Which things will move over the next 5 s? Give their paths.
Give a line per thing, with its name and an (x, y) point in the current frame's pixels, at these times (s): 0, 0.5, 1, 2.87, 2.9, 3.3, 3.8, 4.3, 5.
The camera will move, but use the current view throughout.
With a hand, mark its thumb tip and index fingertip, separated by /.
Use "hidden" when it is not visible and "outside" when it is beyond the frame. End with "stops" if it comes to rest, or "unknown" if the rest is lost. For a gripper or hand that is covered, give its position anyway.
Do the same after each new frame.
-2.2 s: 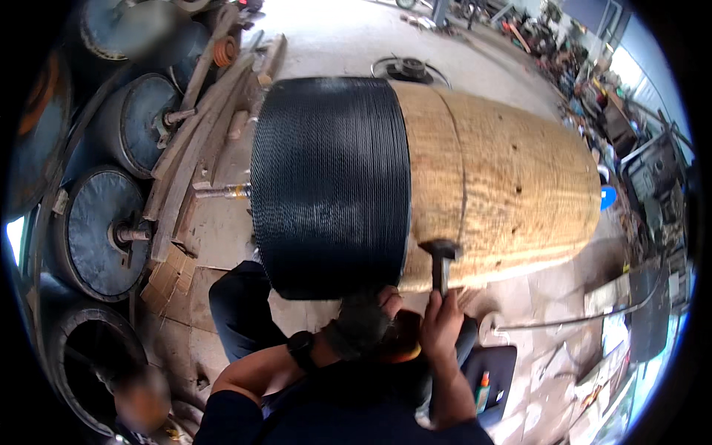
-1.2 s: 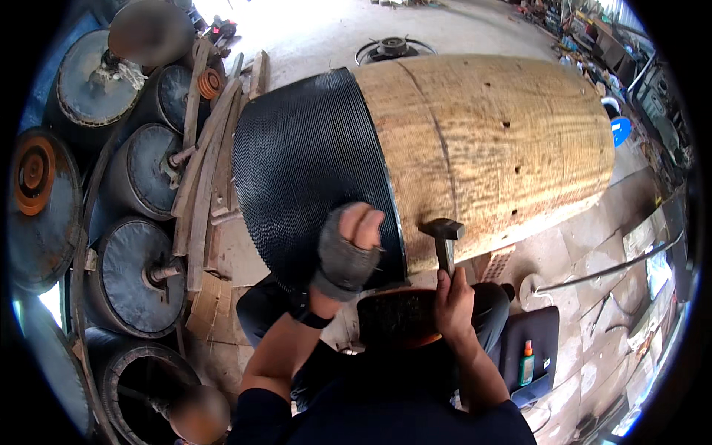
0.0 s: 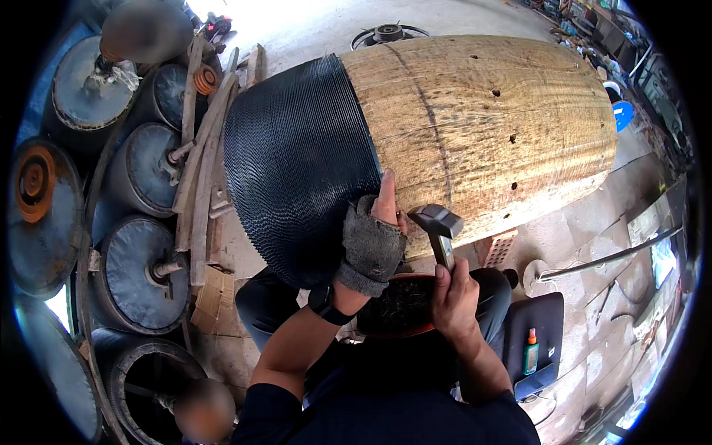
metal hammer with wooden handle: (438, 231) (455, 233) (428, 225) (504, 274) (478, 244) (442, 224) (453, 218) (443, 216) (427, 219)
left hand: (399, 219)/(389, 171) (405, 250)/(391, 207) (422, 315)/(416, 308) (355, 174)/(356, 157) (354, 174)/(355, 158) (347, 169)/(346, 156) (342, 156)/(338, 142) (331, 149)/(331, 129) (389, 210)/(387, 171)
right hand: (434, 267)/(443, 263) (444, 269)/(453, 264) (440, 264)/(445, 262) (454, 269)/(451, 272) (446, 261)/(448, 268) (439, 259)/(444, 257) (438, 253)/(445, 244) (438, 248)/(445, 256) (432, 256)/(439, 263)

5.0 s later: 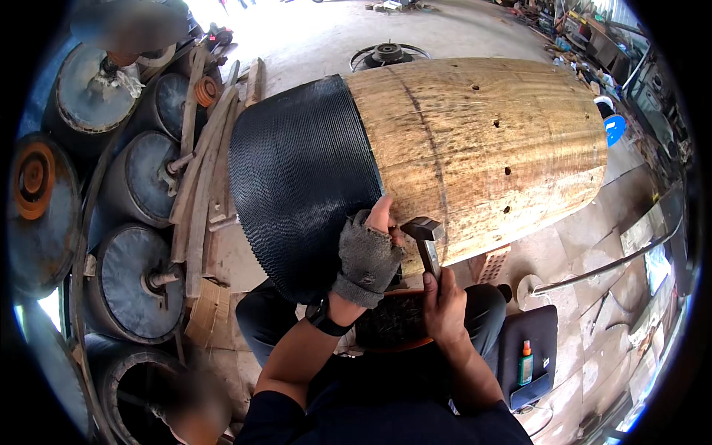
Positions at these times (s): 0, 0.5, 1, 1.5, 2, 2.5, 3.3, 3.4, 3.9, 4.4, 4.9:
metal hammer with wooden handle: (425, 240) (432, 245) (457, 256) (425, 239) (492, 262) (429, 235) (452, 245) (481, 267) (432, 240) (428, 247) (424, 240)
left hand: (391, 231)/(390, 196) (398, 229)/(390, 193) (402, 270)/(391, 235) (419, 326)/(417, 323) (422, 324)/(418, 323) (393, 295)/(393, 280) (353, 209)/(353, 192) (352, 208)/(353, 190) (330, 192)/(338, 169) (387, 236)/(388, 209) (397, 230)/(388, 194)

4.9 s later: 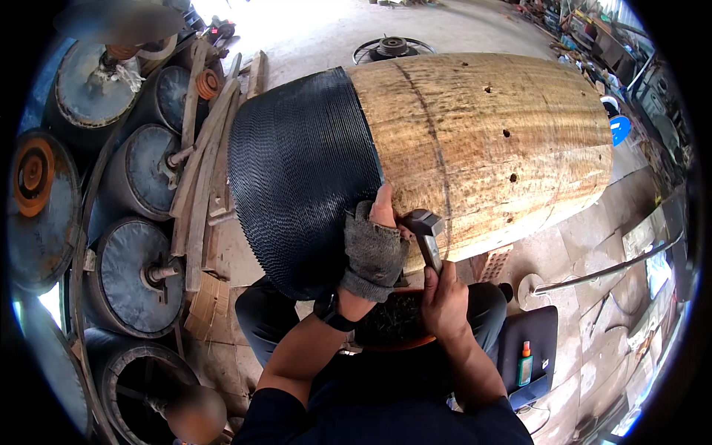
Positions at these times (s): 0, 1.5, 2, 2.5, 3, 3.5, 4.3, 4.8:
metal hammer with wooden handle: (425, 234) (511, 297) (441, 234) (473, 219) (422, 210) (422, 208) (500, 247) (438, 231)
left hand: (397, 223)/(387, 185) (421, 320)/(415, 312) (347, 208)/(353, 190) (342, 201)/(347, 181) (336, 201)/(342, 184) (336, 201)/(342, 184) (343, 201)/(345, 183) (345, 201)/(346, 184)
right hand: (429, 271)/(438, 265) (449, 278)/(447, 279) (438, 271)/(444, 276) (458, 249)/(451, 261) (430, 241)/(420, 262) (428, 246)/(423, 260) (448, 261)/(451, 260) (438, 266)/(442, 270)

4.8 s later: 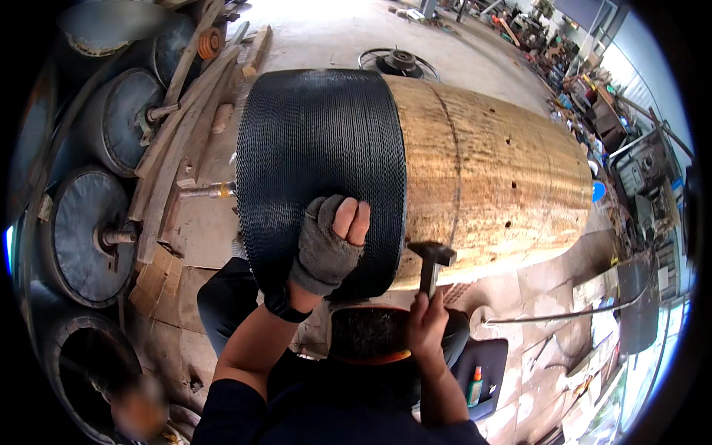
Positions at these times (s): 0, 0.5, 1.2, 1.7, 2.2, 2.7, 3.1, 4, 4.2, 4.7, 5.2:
metal hammer with wooden handle: (431, 264) (469, 295) (470, 299) (439, 230) (428, 205) (424, 221) (442, 271) (416, 277) (428, 284) (416, 278) (414, 277)
large wooden roller partly wrapped in black toothed strip: (416, 184) (416, 184) (416, 184) (416, 184) (416, 184) (416, 184) (421, 204) (420, 192) stops
left hand: (360, 220)/(372, 206) (357, 217)/(370, 203) (358, 214)/(371, 200) (350, 212)/(362, 198) (343, 210)/(360, 197) (340, 204)/(360, 191) (356, 207)/(378, 193) (397, 266)/(404, 230) (401, 267)/(411, 231) (403, 263)/(408, 227) (392, 321)/(398, 302)
right hand: (425, 296)/(426, 299) (439, 310)/(435, 309) (426, 298)/(432, 299) (432, 264)/(423, 275) (419, 241)/(405, 258) (420, 256)/(405, 271) (429, 305)/(435, 301) (418, 312)/(421, 305) stops

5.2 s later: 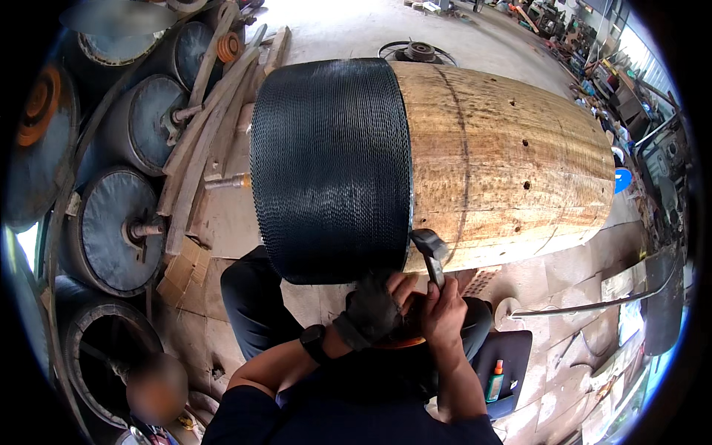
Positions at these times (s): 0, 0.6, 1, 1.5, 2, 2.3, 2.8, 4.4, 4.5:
metal hammer with wooden handle: (429, 253) (437, 251) (455, 263) (440, 248) (447, 258) (444, 250) (489, 285) (459, 263) (435, 246)
left hand: (407, 300)/(412, 278) (405, 321)/(399, 318) (401, 292)/(398, 287) (377, 191)/(392, 172) (385, 188)/(394, 174) (384, 189)/(389, 173) (376, 172)/(388, 156) (406, 291)/(416, 262) (404, 301)/(412, 277)
right hand: (435, 288)/(441, 285) (438, 285)/(445, 278) (444, 291)/(448, 287) (442, 281)/(445, 280) (440, 291)/(440, 287) (439, 285)/(442, 290) (451, 290)/(449, 291) (437, 283)/(442, 287) (436, 282)/(441, 286)

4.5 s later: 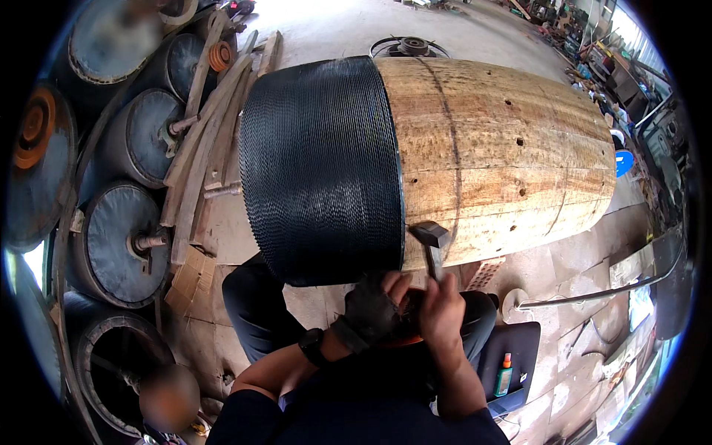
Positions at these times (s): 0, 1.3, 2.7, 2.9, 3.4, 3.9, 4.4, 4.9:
metal hammer with wooden handle: (431, 245) (436, 236) (480, 276) (458, 259) (429, 239) (432, 250) stops
left hand: (404, 301)/(409, 277) (419, 327)/(414, 328) (369, 195)/(376, 178) (367, 189)/(375, 170) (345, 166)/(360, 145) (391, 239)/(404, 208) (393, 240)/(410, 201) (399, 233)/(408, 192)
right hand: (434, 281)/(439, 285) (447, 264)/(431, 283) (446, 287)/(447, 288) (439, 289)/(446, 288) (435, 276)/(442, 273) (432, 285)/(436, 292) stops

